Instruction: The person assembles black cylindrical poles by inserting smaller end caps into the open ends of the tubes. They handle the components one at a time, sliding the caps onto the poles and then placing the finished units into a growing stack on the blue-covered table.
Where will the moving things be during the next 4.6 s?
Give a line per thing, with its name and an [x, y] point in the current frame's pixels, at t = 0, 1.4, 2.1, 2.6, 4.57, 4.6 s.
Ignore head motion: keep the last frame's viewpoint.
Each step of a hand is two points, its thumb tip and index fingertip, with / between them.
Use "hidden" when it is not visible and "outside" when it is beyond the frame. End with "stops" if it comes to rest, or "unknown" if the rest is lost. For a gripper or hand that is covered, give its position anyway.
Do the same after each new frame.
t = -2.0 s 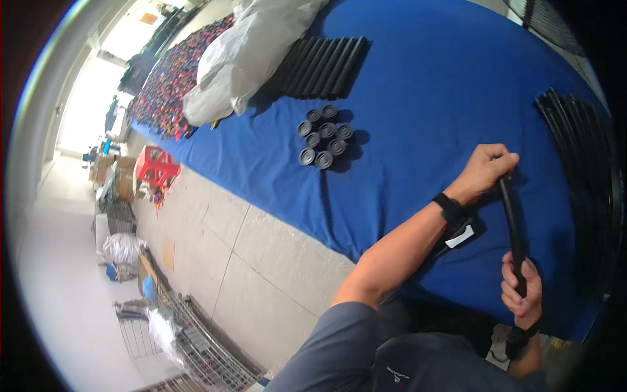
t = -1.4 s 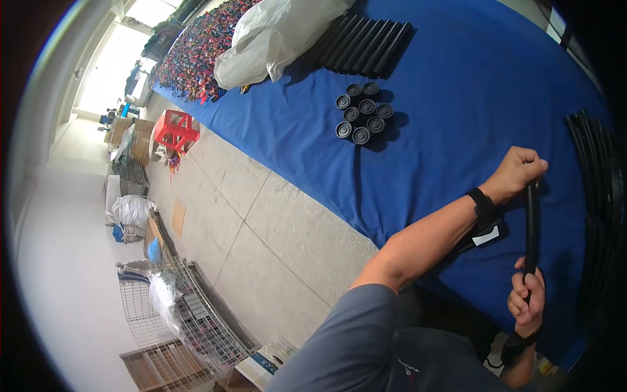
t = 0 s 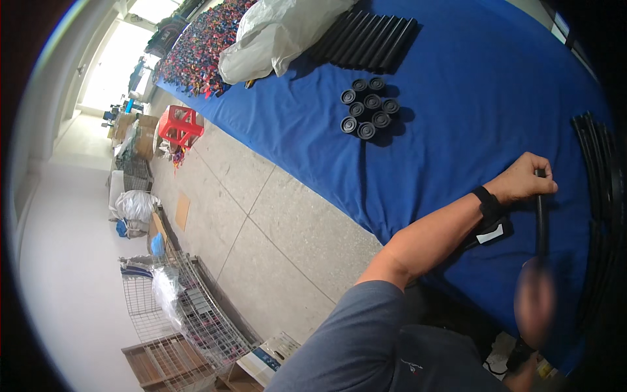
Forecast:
black pole with end cap: [542, 227] [541, 231] [542, 235] [571, 179] [581, 168] [581, 168]
left hand: [556, 186]/[545, 192] [554, 170]/[545, 178] [552, 172]/[544, 179] [541, 152]/[541, 143] [518, 146]/[520, 148] [518, 146]/[519, 148]
right hand: [539, 278]/[527, 266] [542, 278]/[529, 272] [549, 264]/[525, 267] [568, 214]/[576, 206] unknown

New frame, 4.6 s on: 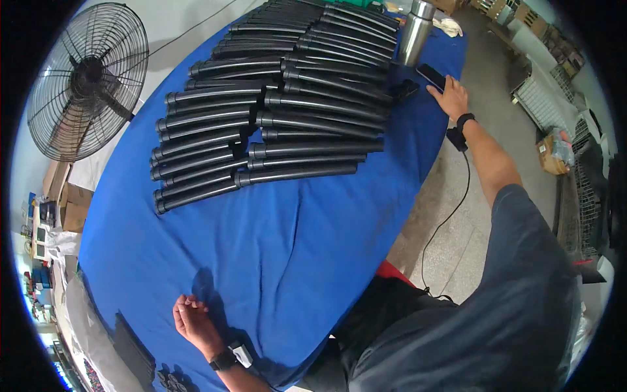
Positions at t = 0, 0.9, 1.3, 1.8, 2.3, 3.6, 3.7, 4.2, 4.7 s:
black tube: [133, 339] [133, 339] [133, 339] [133, 339] [133, 339] [139, 319] [143, 315] [203, 266] [202, 270]
left hand: [180, 305]/[184, 295] [182, 300]/[189, 294] [184, 301]/[191, 295] [184, 297]/[189, 290] [188, 296]/[194, 292] [151, 332]/[143, 331] [154, 324]/[145, 324] [212, 312]/[204, 304] [177, 374]/[167, 367]
right hand: [429, 86]/[449, 74] [428, 80]/[450, 74] [362, 202]/[360, 179] [180, 263]/[185, 270] [187, 267]/[186, 276] [187, 274]/[188, 281] [186, 273]/[186, 279] [192, 277]/[195, 278] [192, 283]/[192, 281]

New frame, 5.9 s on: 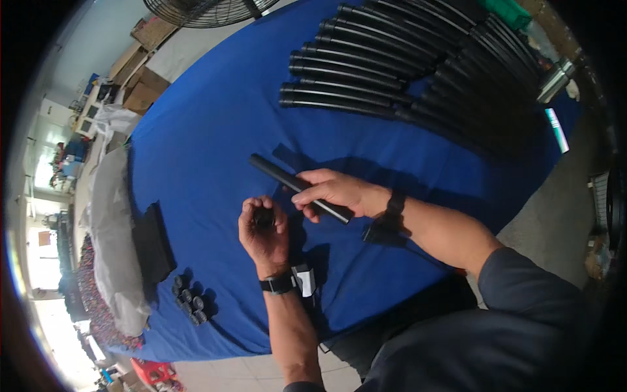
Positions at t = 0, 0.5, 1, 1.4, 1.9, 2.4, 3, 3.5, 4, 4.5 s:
black tube: [301, 188] [364, 230] [367, 257] [365, 261] [373, 267] [345, 264] [372, 232] [360, 237] [354, 250] [318, 272]
black end cap: [263, 218] [324, 243] [340, 270] [344, 271] [335, 257] [326, 244] [328, 238] [295, 206] [297, 212] [290, 214]
left hand: [245, 206]/[257, 203] [324, 218]/[330, 210] [360, 276]/[377, 235] [363, 281]/[385, 240] [369, 291]/[394, 250] [327, 221]/[348, 198] [319, 207]/[341, 187] [277, 196]/[285, 190] [266, 196]/[296, 189] [252, 204]/[288, 183]
right hand: [295, 198]/[296, 198] [379, 245]/[371, 230] [403, 237]/[404, 215] [405, 247]/[398, 223] [420, 248]/[406, 229] [394, 269]/[391, 262] [402, 201]/[385, 205] [390, 223]/[375, 233] [389, 249]/[376, 241] [367, 260]/[353, 259]

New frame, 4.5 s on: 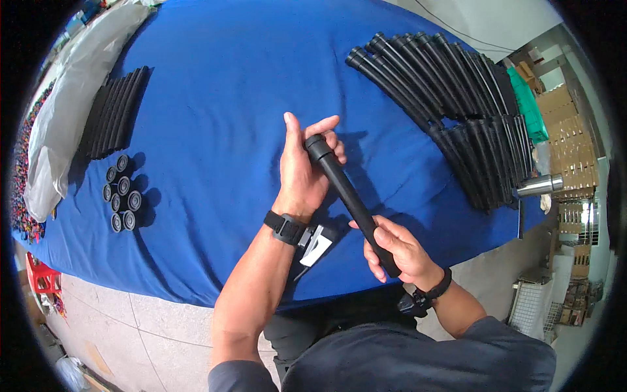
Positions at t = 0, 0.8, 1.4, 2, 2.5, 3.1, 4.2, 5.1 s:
black tube: [358, 210] [339, 197] [347, 205] [338, 198] [349, 219] [345, 215] [343, 218] [340, 206]
black end cap: [317, 148] [299, 141] [300, 153] [290, 143] [293, 154] [293, 156] [293, 153] [298, 150]
left hand: [285, 115]/[335, 119] [272, 112]/[308, 134] [264, 108]/[305, 124] [264, 112]/[300, 132] [269, 114]/[298, 128] [270, 112]/[298, 130] [281, 114]/[297, 126] [289, 114]/[304, 124]
right hand: [378, 228]/[353, 224] [355, 224]/[346, 214] [365, 236]/[356, 227] [357, 237]/[358, 214] [366, 260]/[349, 257] [359, 260]/[353, 256] [351, 257]/[341, 251] [349, 250]/[343, 241]

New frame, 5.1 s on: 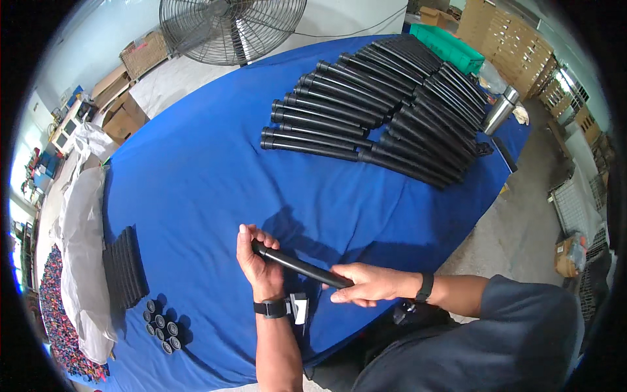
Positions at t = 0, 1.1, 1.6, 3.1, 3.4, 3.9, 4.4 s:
black tube: [310, 271] [325, 264] [324, 263] [325, 265] [324, 261] [313, 129] [313, 128]
black end cap: [259, 247] [268, 244] [267, 244] [273, 247] [269, 246] [271, 124] [271, 122]
left hand: [237, 226]/[252, 227] [279, 225]/[282, 238] [275, 224]/[280, 239] [265, 226]/[271, 237] [254, 225]/[264, 224] [270, 217]/[281, 212] [276, 217]/[285, 213]
right hand: [333, 300]/[330, 293] [353, 290]/[344, 285] [351, 288]/[344, 283] [342, 273]/[335, 282] [339, 264]/[335, 270] [329, 143]/[327, 129] [332, 138]/[329, 124]

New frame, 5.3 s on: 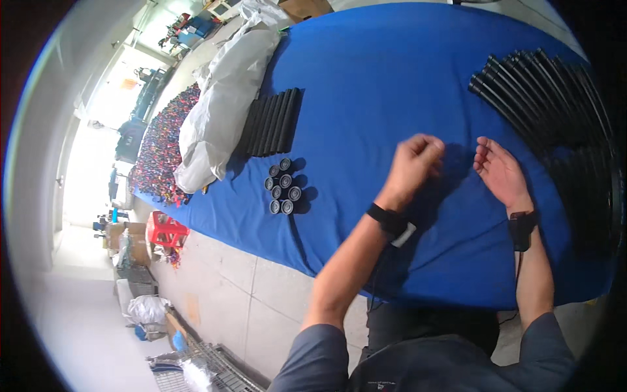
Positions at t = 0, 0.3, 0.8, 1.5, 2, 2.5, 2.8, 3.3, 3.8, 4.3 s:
bunch of four black tubes: [281, 122] [281, 122] [287, 113] [302, 112] [317, 111] [407, 133] [457, 180] [459, 184] [459, 187] [443, 185]
left hand: [439, 143]/[442, 147] [314, 103]/[305, 100] [290, 136]/[273, 128] [309, 128]/[283, 110] [324, 130]/[300, 104] [386, 164]/[395, 116] [417, 215]/[448, 166] [420, 219]/[444, 164] [420, 221]/[441, 165] [276, 122]/[261, 115]
right hand: [495, 144]/[482, 141] [494, 144]/[481, 141] [493, 145]/[481, 142] [492, 145]/[480, 143] [488, 145]/[476, 145] [506, 136]/[499, 128] [505, 136]/[495, 127] [496, 137]/[485, 134] [491, 141]/[480, 136] [488, 142]/[479, 141]

